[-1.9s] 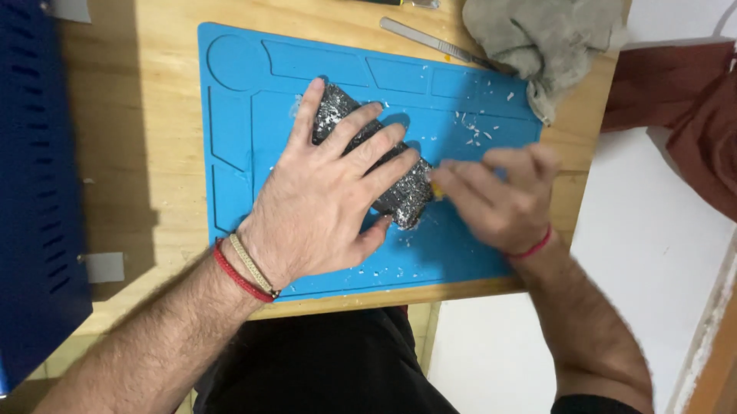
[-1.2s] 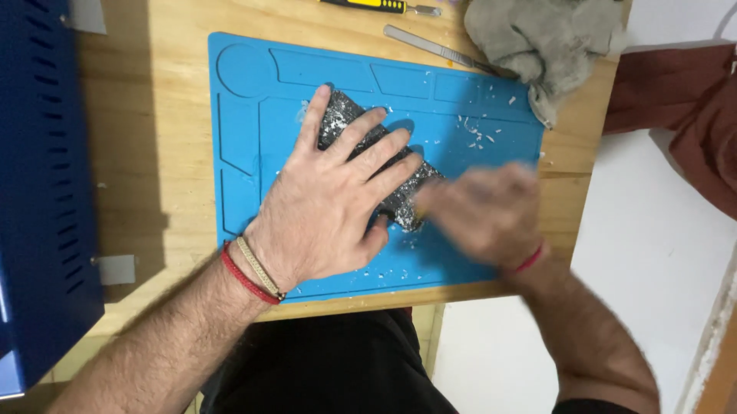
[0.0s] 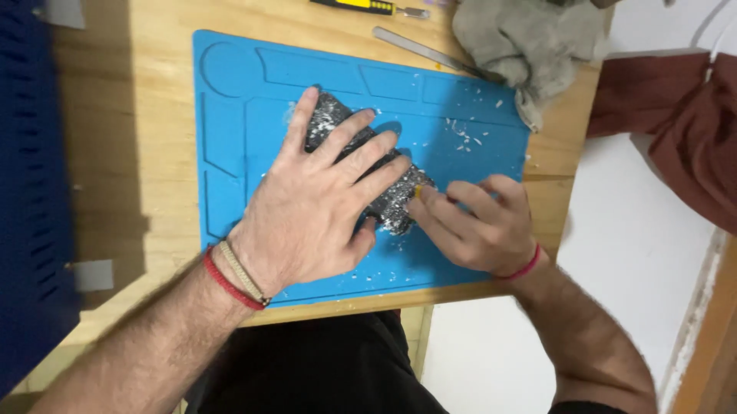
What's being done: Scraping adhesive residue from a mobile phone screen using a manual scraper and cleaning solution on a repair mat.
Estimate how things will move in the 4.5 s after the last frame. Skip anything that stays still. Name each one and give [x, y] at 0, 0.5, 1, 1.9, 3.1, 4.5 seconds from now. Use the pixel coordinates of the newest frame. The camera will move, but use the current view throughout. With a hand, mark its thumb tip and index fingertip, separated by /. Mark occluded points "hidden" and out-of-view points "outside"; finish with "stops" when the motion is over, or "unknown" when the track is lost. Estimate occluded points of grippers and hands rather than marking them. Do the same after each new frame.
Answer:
small yellow scraper: [419, 192] [439, 166] [440, 190] [431, 186] [468, 169] [405, 237]
left hand: [374, 229]/[407, 163] [381, 228]/[410, 157] [436, 199]/[434, 185] [422, 186]/[434, 179] [429, 219]/[436, 172] [397, 312]/[401, 229]
right hand: [419, 193]/[418, 206] [443, 170]/[456, 156] [431, 209]/[460, 197] [437, 172]/[435, 166] [477, 159]/[463, 167] [412, 227]/[405, 223]

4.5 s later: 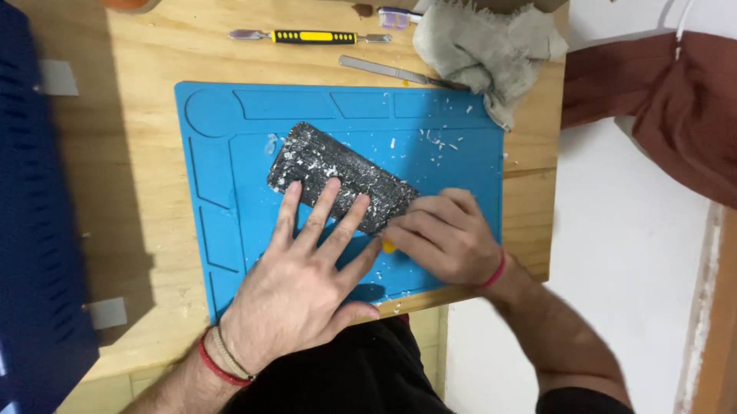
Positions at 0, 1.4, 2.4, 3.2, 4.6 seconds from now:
small yellow scraper: [389, 244] [435, 195] [417, 211] [416, 211] [403, 228]
right hand: [394, 234]/[388, 231] [441, 180]/[425, 192] [411, 193]/[419, 199] [409, 190]/[412, 198] [398, 217]/[396, 222]

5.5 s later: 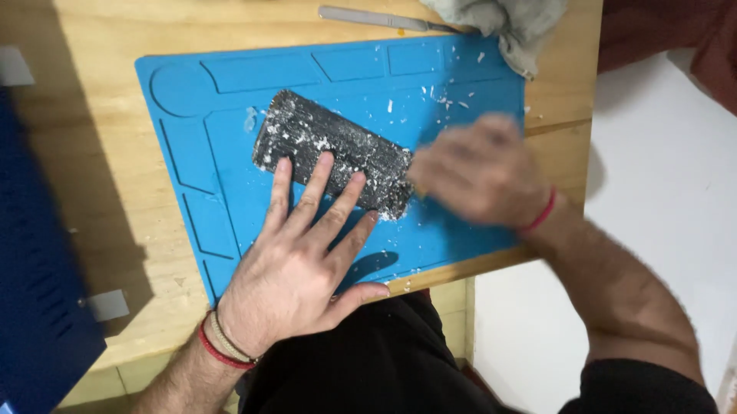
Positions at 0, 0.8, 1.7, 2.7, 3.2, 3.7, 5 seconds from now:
small yellow scraper: [420, 189] [429, 176] hidden hidden hidden hidden [377, 245]
left hand: [392, 294]/[374, 217] [395, 294]/[376, 214] [395, 296]/[378, 212] [392, 297]/[380, 209] [390, 300]/[377, 213] [390, 297]/[370, 210] [357, 249]/[356, 233]
right hand: [411, 173]/[416, 171] [426, 146]/[425, 161] [389, 214]/[390, 213] [388, 213]/[390, 211] [386, 217]/[385, 212] [372, 221]/[384, 219] [380, 259]/[390, 220]

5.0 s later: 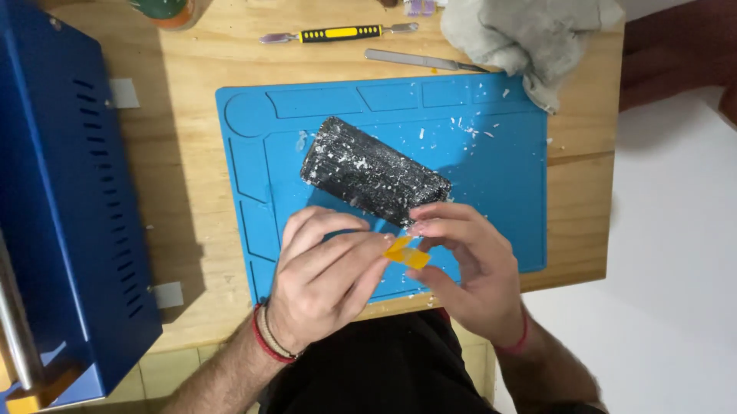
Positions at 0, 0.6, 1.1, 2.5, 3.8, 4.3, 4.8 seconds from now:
small yellow scraper: [407, 254] [451, 206] [437, 216] [445, 203] [426, 217] [423, 226] [423, 238]
left hand: [389, 255]/[389, 242] [419, 259]/[400, 209] [408, 244]/[399, 208] [395, 225]/[385, 193] [400, 231]/[398, 192] stops
right hand: [408, 269]/[419, 233] [462, 194]/[445, 193] [431, 193]/[434, 205] [449, 183]/[445, 189] [432, 203]/[423, 204] [424, 219]/[419, 213] [416, 234]/[418, 230]

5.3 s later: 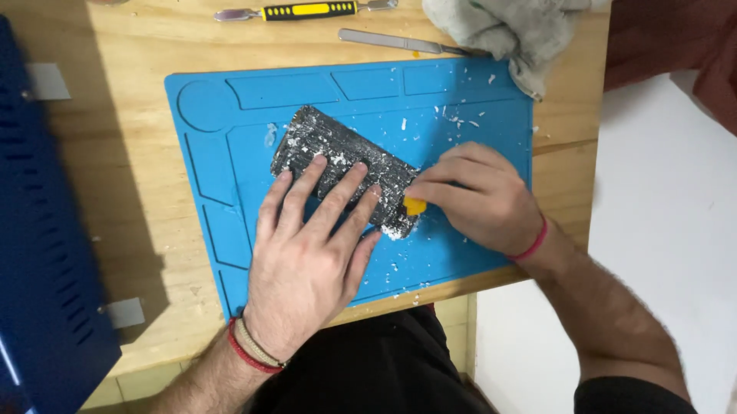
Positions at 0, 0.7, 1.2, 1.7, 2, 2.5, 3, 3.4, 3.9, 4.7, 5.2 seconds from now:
black phone screen with adhesive residue: [347, 171] [346, 172] [353, 173] [353, 174] [350, 175] [352, 176] [369, 174] stops
small yellow scraper: [415, 205] [413, 206] [426, 196] [425, 191] [407, 215] [427, 197] [443, 185] [437, 175] [425, 211] [448, 171] [439, 176]
left hand: [380, 229]/[378, 188] [366, 219]/[358, 178] [371, 220]/[359, 178] [372, 220]/[362, 172] [371, 220]/[361, 173] [370, 220]/[360, 174] [378, 219]/[372, 172] [389, 219]/[405, 151] [384, 214]/[392, 123] stops
right hand: [432, 183]/[411, 191] [411, 187]/[415, 191] [430, 167]/[416, 181] [415, 166]/[416, 174] [409, 195]/[407, 206] [450, 162]/[419, 185] [455, 155]/[432, 174] [440, 143]/[431, 166] [421, 193]/[421, 199] [450, 149]/[443, 160] [434, 146]/[433, 162]

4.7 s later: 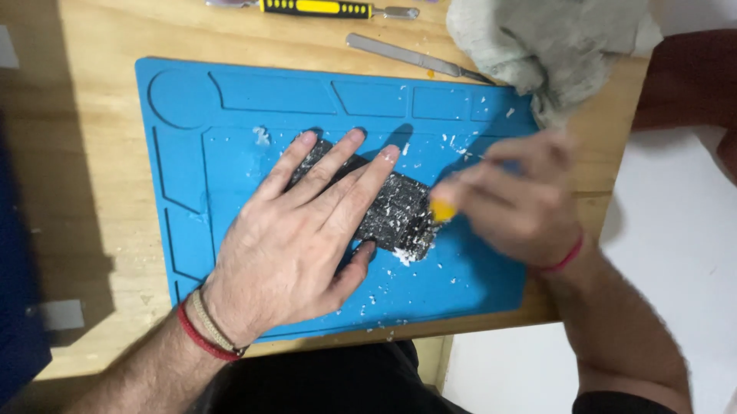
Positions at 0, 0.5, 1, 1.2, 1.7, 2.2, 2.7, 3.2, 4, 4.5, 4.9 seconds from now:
black phone screen with adhesive residue: [363, 199] [360, 199] [359, 199] [356, 198] [356, 200] [355, 202] [355, 202] [352, 202] [353, 203] stops
small yellow scraper: [443, 208] [433, 212] [435, 214] [414, 237] [415, 233] [412, 243] [408, 246] [403, 253] [411, 235] [404, 243] [409, 240]
right hand: [450, 186]/[441, 194] [433, 180]/[430, 195] [440, 188]/[429, 200] [415, 206]/[417, 224] [415, 205]/[426, 218] [423, 208]/[433, 236] [413, 220]/[412, 230] [405, 232]/[403, 239] [411, 215]/[420, 223] [409, 232]/[400, 232] [415, 225]/[415, 235]

